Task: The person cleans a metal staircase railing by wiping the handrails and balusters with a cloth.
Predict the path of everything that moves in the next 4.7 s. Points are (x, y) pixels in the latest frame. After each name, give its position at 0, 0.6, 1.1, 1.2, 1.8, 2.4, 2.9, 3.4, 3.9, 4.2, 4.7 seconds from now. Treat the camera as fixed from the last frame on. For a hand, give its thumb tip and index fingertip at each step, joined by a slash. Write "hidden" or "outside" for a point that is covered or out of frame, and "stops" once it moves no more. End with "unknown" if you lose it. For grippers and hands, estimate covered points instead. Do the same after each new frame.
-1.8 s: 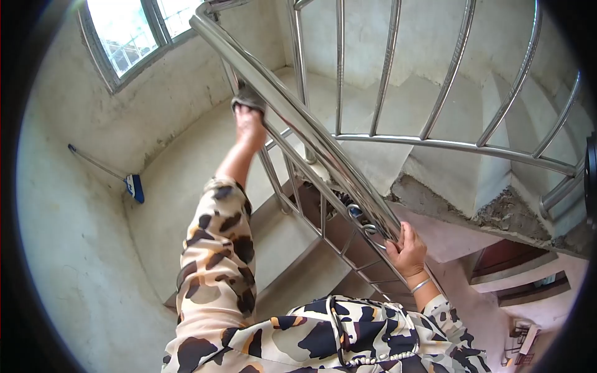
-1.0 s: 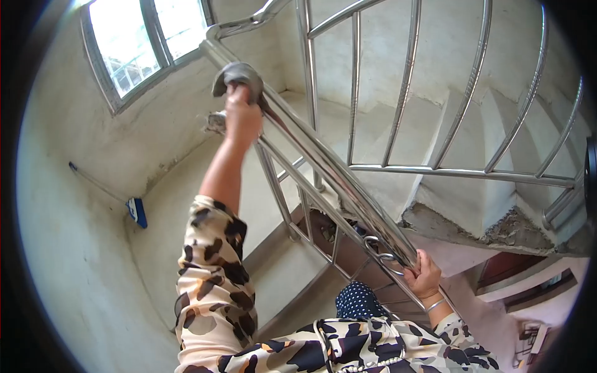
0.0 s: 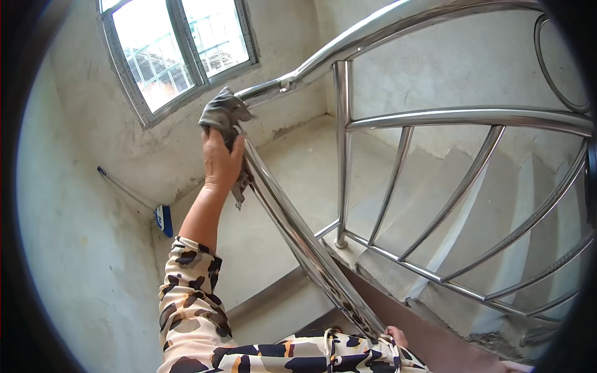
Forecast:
gray cleaning cloth: (225, 114) (263, 81) (277, 87) (260, 92) (286, 171) (287, 103) (296, 114) (212, 145) (215, 106) (238, 178) (268, 217)
left hand: (237, 133)/(222, 120) (266, 75)/(258, 75) (279, 66)/(274, 70) (264, 74)/(260, 77) (261, 156)/(271, 158) (274, 100)/(287, 94) (279, 108)/(283, 100) (221, 167)/(222, 154) (236, 120)/(234, 115) (239, 173)/(241, 166) (269, 207)/(272, 206)

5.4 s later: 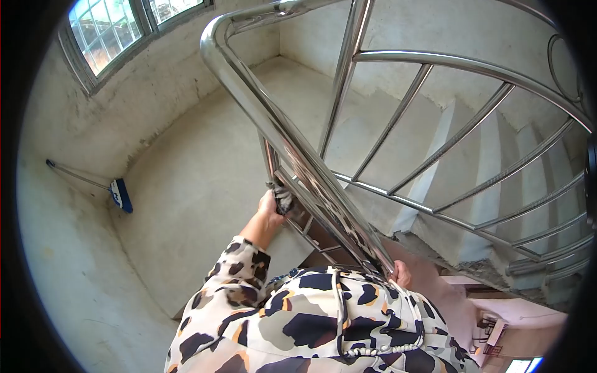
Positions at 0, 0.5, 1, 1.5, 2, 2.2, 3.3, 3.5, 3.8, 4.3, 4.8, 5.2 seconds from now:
gray cleaning cloth: (283, 199) (288, 186) (373, 32) (391, 38) outside (354, 52) (504, 96) (439, 77) (367, 73) (544, 123) (372, 56) (428, 73)
left hand: (274, 186)/(282, 186) (305, 212)/(295, 204) (368, 56)/(364, 45) (370, 66)/(375, 60) (364, 15)/(366, 4) (351, 69)/(354, 57) (503, 110)/(489, 90) (443, 100)/(426, 86) (378, 91)/(363, 78) (550, 127)/(542, 108) (375, 85)/(368, 66) (427, 96)/(432, 84)

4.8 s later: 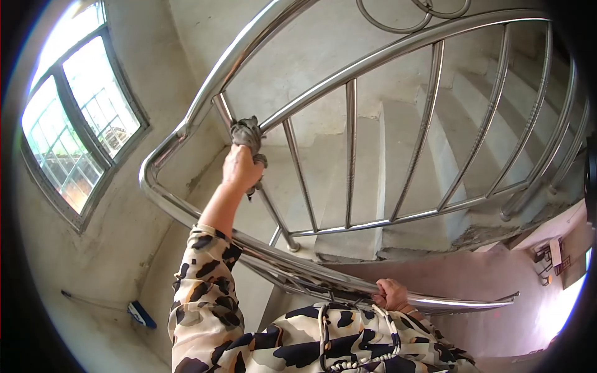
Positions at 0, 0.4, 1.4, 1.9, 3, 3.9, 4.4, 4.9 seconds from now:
gray cleaning cloth: (247, 140) (285, 128) (308, 185) (313, 224) (357, 166) (365, 176) (344, 207) (428, 109)
left hand: (260, 160)/(250, 149) (295, 146)/(293, 134) (309, 186)/(305, 183) (317, 224)/(311, 222) (356, 188)/(347, 188) (319, 195)/(334, 188) (294, 175)/(298, 166) (296, 169)/(295, 166)
right hand: (371, 296)/(380, 289) (371, 295)/(380, 286) (372, 295)/(381, 286) (372, 295)/(382, 283) (375, 292)/(382, 279) (372, 168)/(373, 158) (338, 215)/(354, 200) (417, 130)/(429, 119)

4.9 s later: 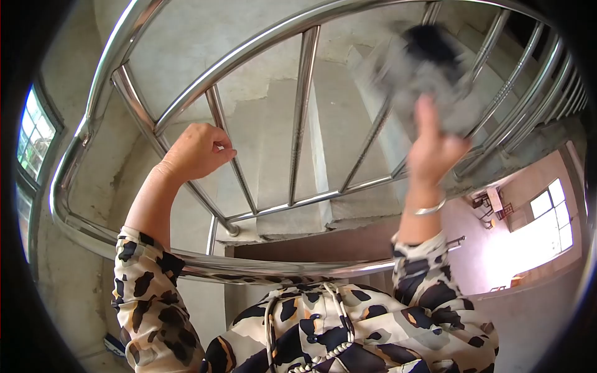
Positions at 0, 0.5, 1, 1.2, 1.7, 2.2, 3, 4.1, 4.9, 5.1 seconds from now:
gray cleaning cloth: (424, 76) (346, 183) (409, 42) (360, 142) (522, 59) (414, 156) (444, 111) (466, 134) (452, 152) (474, 154)
left hand: (229, 154)/(226, 150) (234, 154)/(227, 149) (226, 140)/(211, 138) (233, 122)/(229, 118) (237, 127)/(231, 122) (238, 130)/(230, 122) (237, 134)/(230, 121) (238, 139)/(233, 122) stops
right hand: (408, 101)/(423, 88) (343, 187)/(354, 179) (401, 60)/(410, 50) (357, 153)/(370, 138) (501, 68)/(518, 63) (407, 158)/(419, 147) (437, 117)/(451, 106) (466, 135)/(473, 130) (460, 154)/(466, 146) (480, 161)/(484, 153)

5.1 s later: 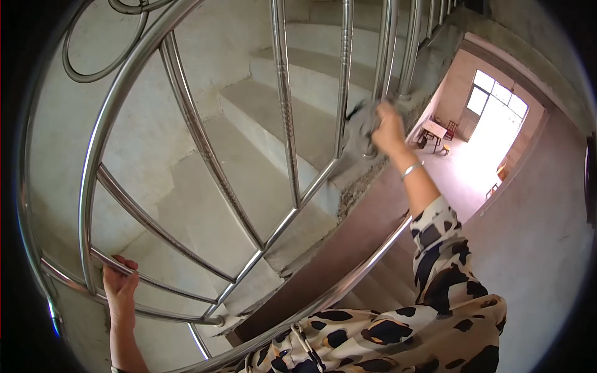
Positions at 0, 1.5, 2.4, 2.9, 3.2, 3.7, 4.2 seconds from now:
gray cleaning cloth: (362, 128) (337, 192) (269, 243) (271, 246) (293, 273) (224, 303) (249, 269)
right hand: (373, 129)/(372, 119) (330, 203)/(333, 190) (280, 259)/(275, 244) (276, 263)/(272, 249) (294, 262)/(288, 257) (229, 295)/(226, 298) (253, 280)/(250, 273)

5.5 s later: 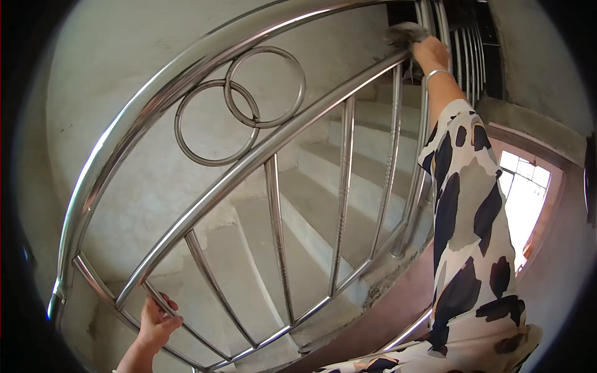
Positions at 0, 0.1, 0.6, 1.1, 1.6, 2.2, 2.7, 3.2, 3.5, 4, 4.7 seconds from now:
gray cleaning cloth: (407, 36) (408, 36) (338, 104) (414, 45) (355, 64) (415, 65) (404, 215) (439, 56) (430, 144) (416, 226) (400, 239)
right hand: (416, 41)/(424, 42) (415, 40)/(423, 42) (360, 109)/(358, 82) (427, 44)/(429, 44) (373, 72)/(357, 62) (425, 68)/(422, 60) (416, 215)/(406, 204) (424, 61)/(432, 63) (426, 148)/(427, 153) (417, 220)/(417, 220) (402, 245)/(407, 237)

